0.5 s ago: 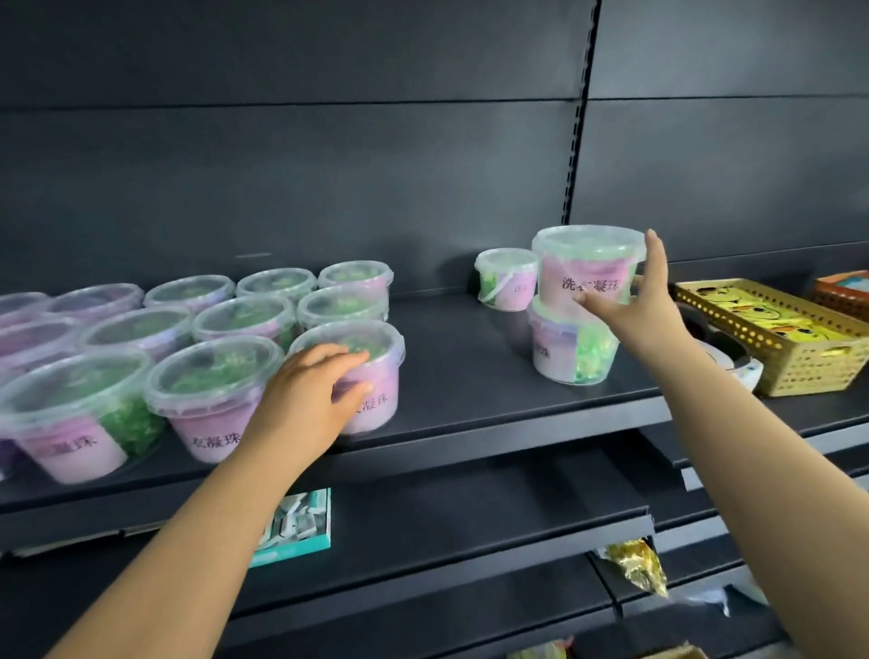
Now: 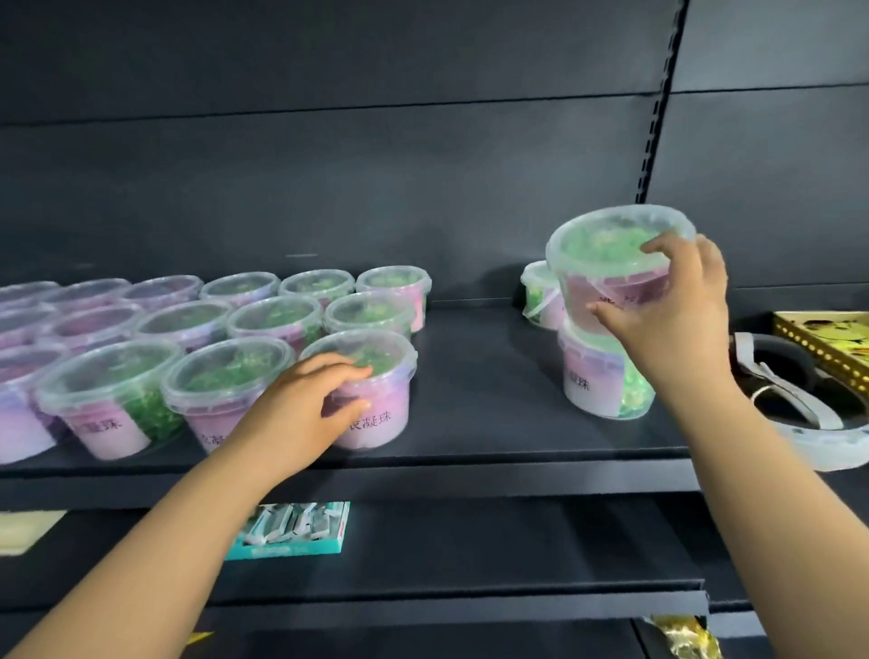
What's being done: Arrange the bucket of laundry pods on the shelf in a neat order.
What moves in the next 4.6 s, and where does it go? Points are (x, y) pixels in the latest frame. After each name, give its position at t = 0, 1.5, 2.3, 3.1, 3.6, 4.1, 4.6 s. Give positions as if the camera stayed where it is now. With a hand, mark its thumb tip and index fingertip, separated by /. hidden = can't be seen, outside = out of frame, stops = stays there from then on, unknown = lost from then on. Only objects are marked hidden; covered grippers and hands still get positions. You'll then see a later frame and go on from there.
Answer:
clear laundry pod bucket with pink label: (621, 268) (455, 279) (467, 274) stops
clear laundry pod bucket with pink label: (545, 295) (545, 295) (553, 288) (540, 324) (475, 335) (465, 333) (458, 311)
clear laundry pod bucket with pink label: (606, 372) (606, 372) (648, 352) (659, 350) (590, 349) (572, 357) (482, 392)
left hand: (362, 394)/(374, 357) (422, 282)/(418, 270) (543, 276)/(535, 275) (564, 325)/(564, 301) (489, 337)/(494, 312) (479, 327)/(483, 298) (412, 362)/(399, 343)
right hand: (589, 299)/(639, 240) (456, 290)/(497, 240) (630, 349)/(648, 316) (634, 339)/(667, 298) (566, 341)/(593, 307) (553, 358)/(576, 317) (474, 398)/(475, 355)

